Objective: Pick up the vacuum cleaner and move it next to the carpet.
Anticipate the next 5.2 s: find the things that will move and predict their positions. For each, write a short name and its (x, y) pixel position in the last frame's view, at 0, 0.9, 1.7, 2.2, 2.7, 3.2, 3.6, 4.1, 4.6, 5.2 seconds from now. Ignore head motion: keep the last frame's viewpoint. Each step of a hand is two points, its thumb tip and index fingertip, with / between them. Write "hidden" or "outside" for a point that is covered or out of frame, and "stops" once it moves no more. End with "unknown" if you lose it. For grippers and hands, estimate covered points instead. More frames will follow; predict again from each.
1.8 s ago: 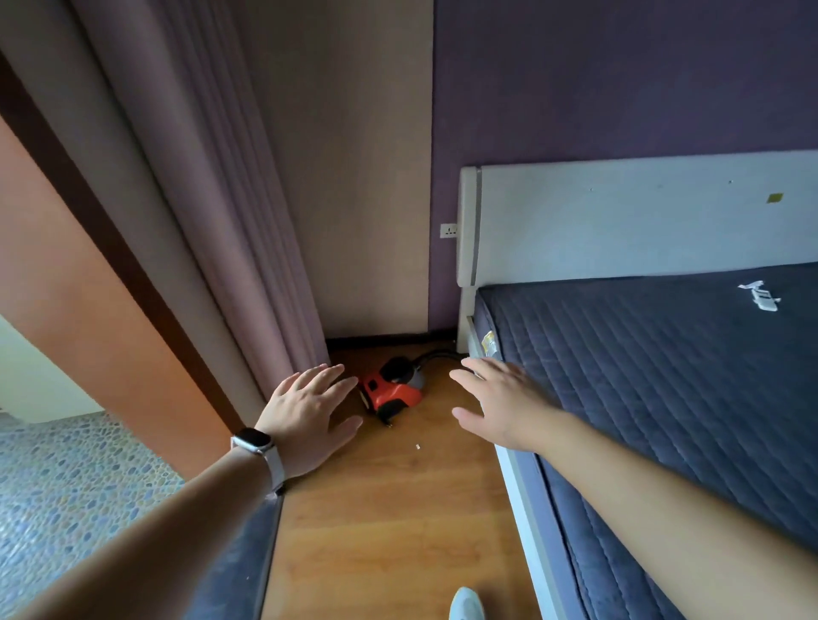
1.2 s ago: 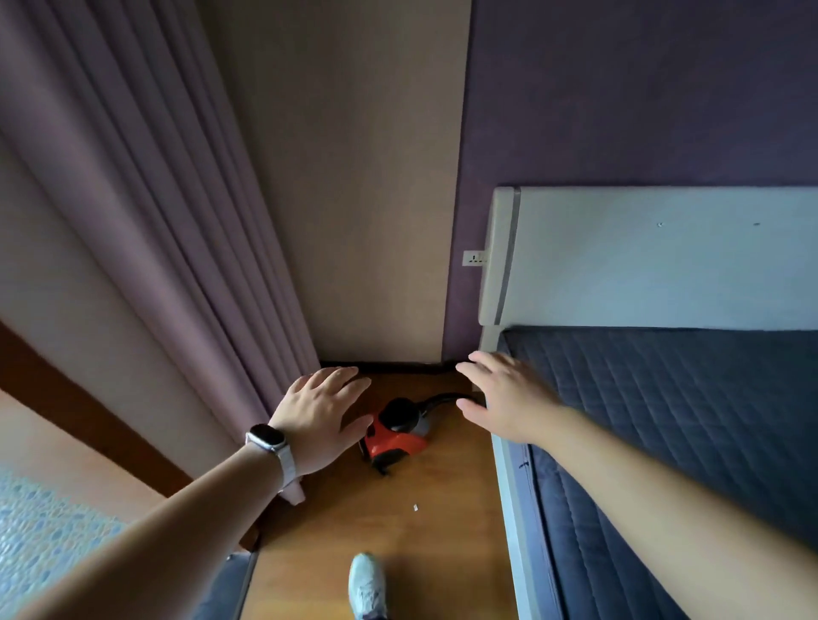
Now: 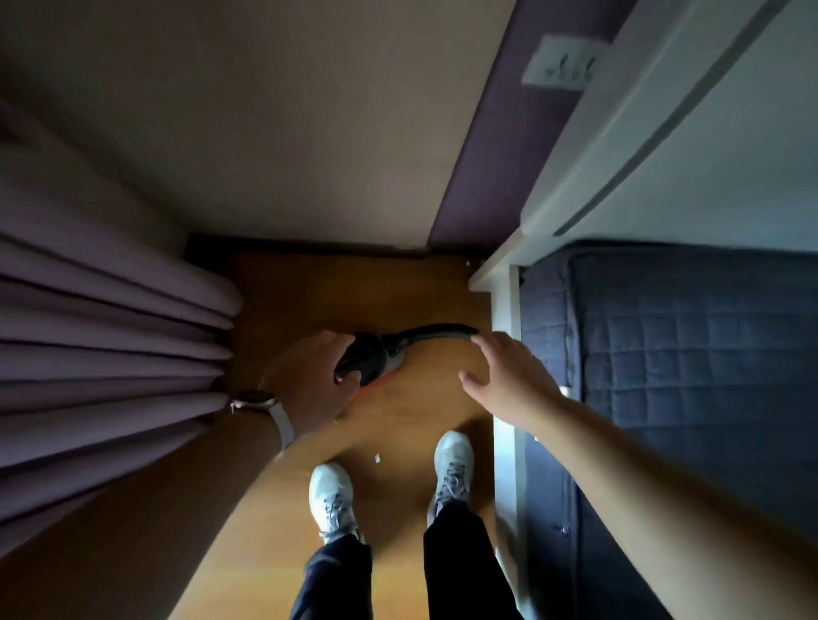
red canister vacuum cleaner with black hose: (366, 359) (349, 363) (337, 382) (328, 375) (281, 337) (208, 346) (112, 383) outside outside hidden
left hand: (358, 371)/(348, 337) (370, 355)/(353, 359) (364, 360)/(345, 374) (350, 348)/(326, 354) (269, 310)/(253, 265) (111, 433)/(164, 276) outside unknown
right hand: (460, 367)/(473, 330) (441, 344)/(448, 323) (438, 343)/(446, 336) (441, 309)/(448, 299) (454, 245)/(473, 237) (392, 218)/(419, 191) (371, 310)/(413, 283) unknown

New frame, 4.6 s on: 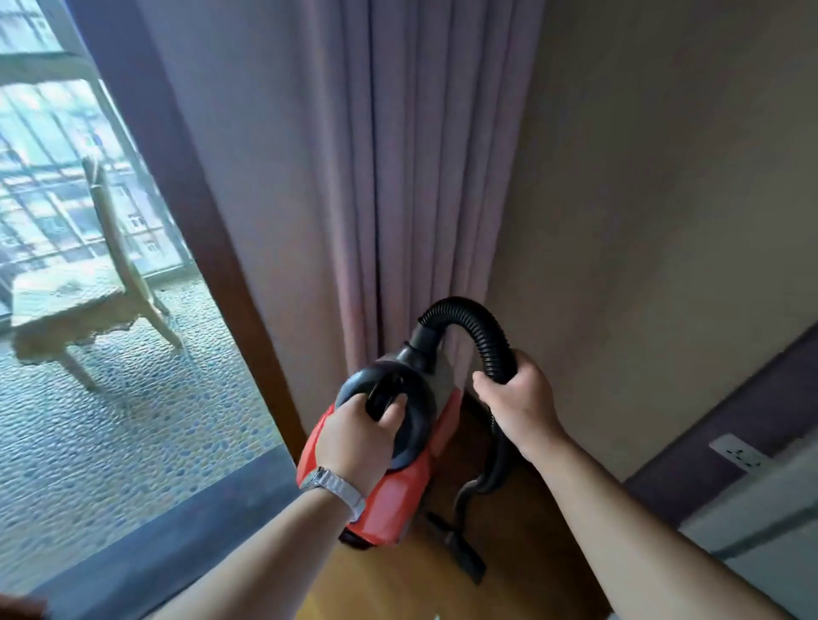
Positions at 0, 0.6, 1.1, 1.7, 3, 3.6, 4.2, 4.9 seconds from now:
red canister vacuum cleaner with black hose: (386, 441) outside outside hidden hidden hidden hidden hidden
left hand: (398, 393)/(380, 415) outside outside unknown
right hand: (477, 377)/(490, 377) (43, 496)/(68, 488) outside unknown

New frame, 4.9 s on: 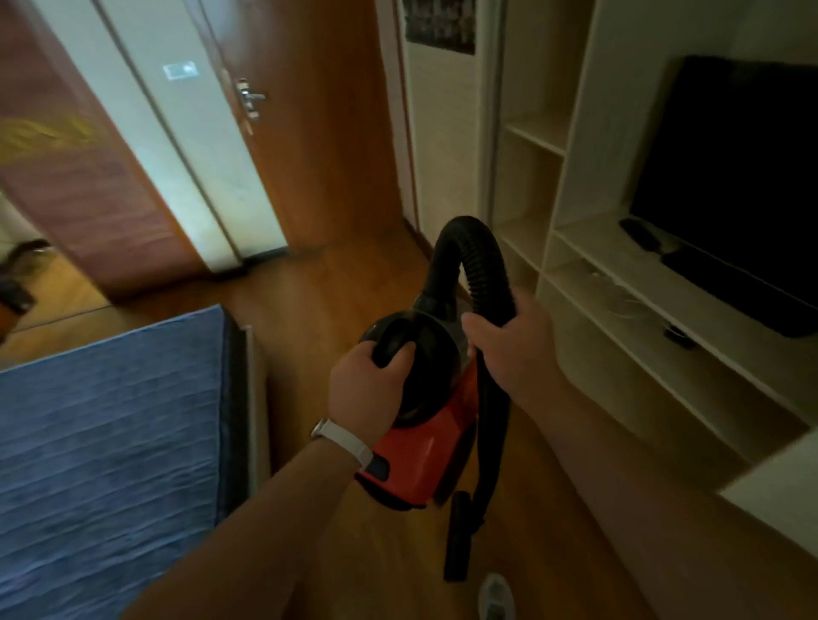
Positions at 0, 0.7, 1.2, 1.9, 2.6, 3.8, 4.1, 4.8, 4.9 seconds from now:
red canister vacuum cleaner with black hose: (415, 399) (297, 240) (236, 184) (210, 153) (156, 148) (22, 176) outside outside outside
left hand: (410, 340)/(398, 362) (291, 219)/(290, 227) (238, 169)/(237, 177) (202, 146)/(203, 150) (152, 144)/(152, 146) (8, 178)/(12, 183) outside outside outside
right hand: (465, 321)/(475, 322) (314, 188)/(312, 181) (256, 145)/(256, 138) (215, 125)/(215, 119) (160, 125)/(160, 122) (10, 155)/(11, 155) outside outside outside

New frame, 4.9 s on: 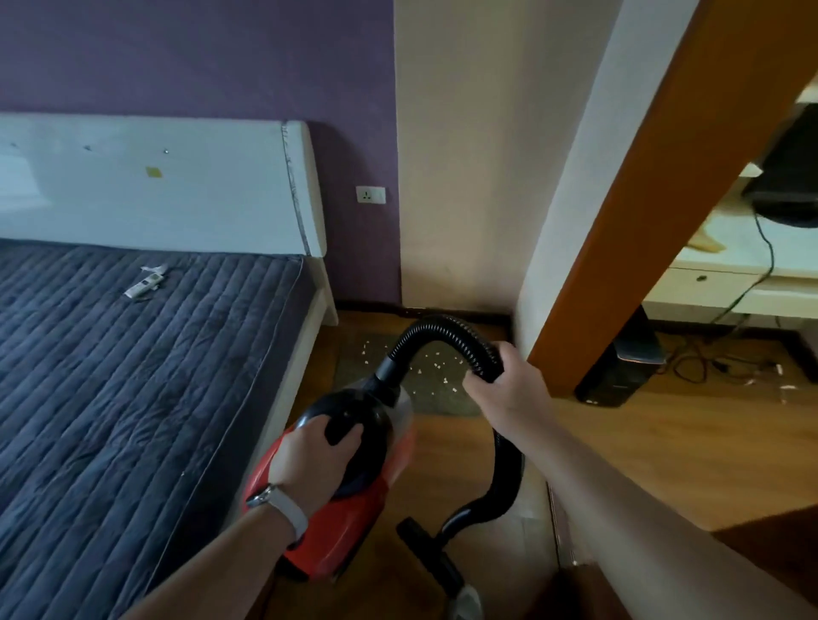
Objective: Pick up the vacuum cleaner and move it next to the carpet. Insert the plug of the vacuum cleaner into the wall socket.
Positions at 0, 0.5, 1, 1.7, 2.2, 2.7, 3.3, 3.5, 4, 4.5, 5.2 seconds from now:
red canister vacuum cleaner with black hose: (336, 473) (311, 420) (313, 406) (329, 424) (317, 441) (324, 439) (320, 446) (316, 451) (313, 453) (314, 456) (321, 448)
left hand: (362, 423)/(345, 433) (321, 418)/(345, 380) (325, 406)/(332, 375) (335, 410)/(328, 423) (322, 420)/(318, 435) (328, 419)/(323, 433) (320, 432)/(318, 430) (314, 454)/(306, 452) (310, 486)/(303, 489) (290, 496)/(290, 503) (276, 509)/(282, 511)
right hand: (461, 375)/(475, 360) (448, 333)/(457, 316) (444, 348)/(443, 338) (380, 367)/(381, 363) (366, 380)/(367, 370) (358, 390)/(354, 377) (328, 430)/(325, 423) (320, 435)/(312, 426) (309, 461)/(308, 449) (308, 460)/(311, 447) (319, 446)/(325, 432)

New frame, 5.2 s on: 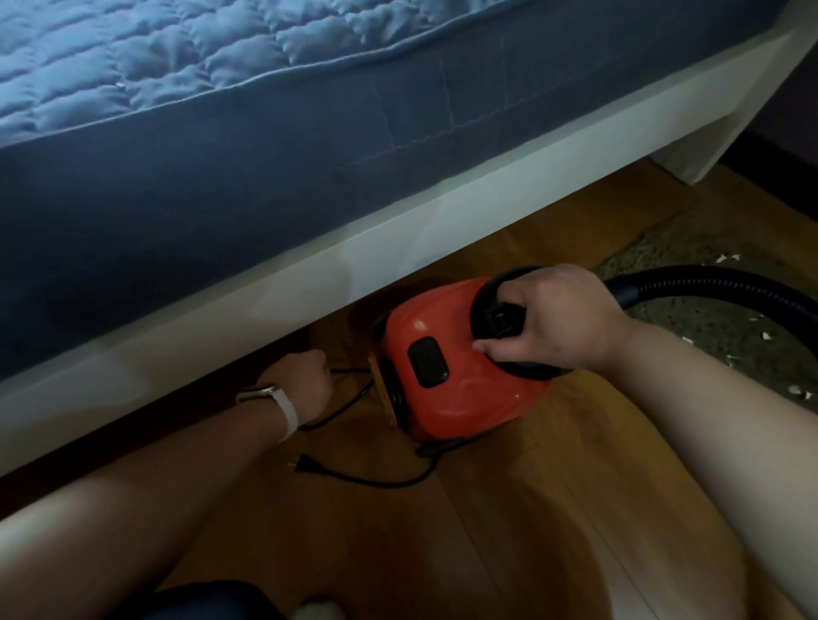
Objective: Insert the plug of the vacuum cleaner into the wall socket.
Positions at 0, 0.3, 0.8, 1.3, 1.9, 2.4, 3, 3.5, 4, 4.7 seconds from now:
red canister vacuum cleaner with black hose: (473, 355) (483, 346) (494, 349) (514, 349) (526, 351) (521, 363) (531, 357) stops
black power plug with cord: (307, 465) (296, 491) (297, 498) (297, 477) (232, 481) (380, 378) (399, 382) (442, 394) (523, 448) (540, 328)
left hand: (315, 365)/(313, 382) (311, 363)/(313, 385) (351, 399)/(332, 401) (364, 376)/(358, 403) (311, 327)/(314, 349) (373, 326)/(364, 350) (407, 313)/(421, 308) (421, 275)/(429, 287) (570, 404)/(550, 386) (481, 272)/(493, 293)
right hand: (473, 343)/(520, 327) (492, 335)/(541, 322) (501, 338)/(539, 329) (516, 333)/(548, 320) (527, 340)/(552, 325) (506, 356)/(536, 336) (423, 334)/(441, 348) (501, 365)/(545, 385) (506, 310)/(494, 327) (566, 351)/(593, 374)

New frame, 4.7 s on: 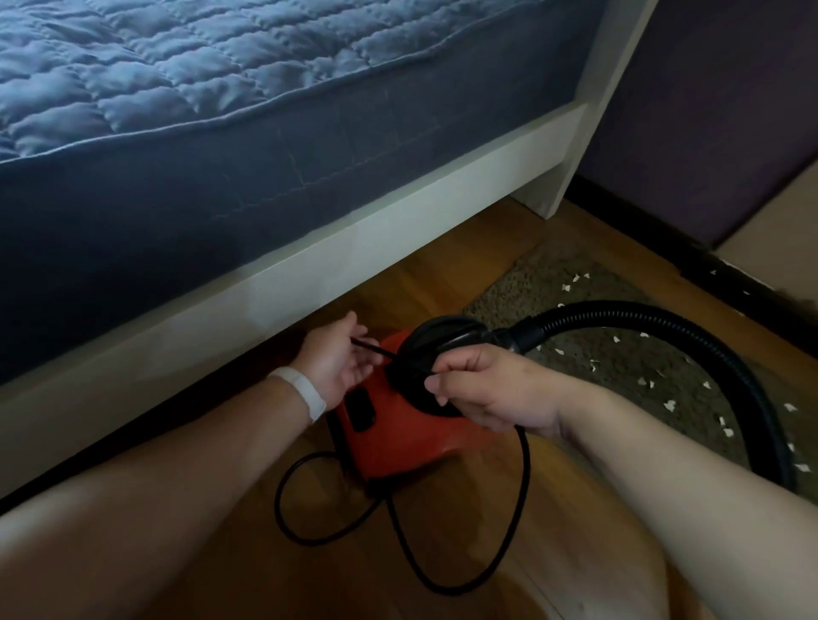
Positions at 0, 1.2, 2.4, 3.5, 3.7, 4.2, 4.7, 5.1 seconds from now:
black power plug with cord: (403, 364) outside outside outside outside outside outside outside
left hand: (356, 315)/(371, 333) (604, 218)/(601, 306) outside outside outside outside outside outside
right hand: (424, 383)/(444, 401) (675, 44)/(636, 69) outside outside outside outside outside outside

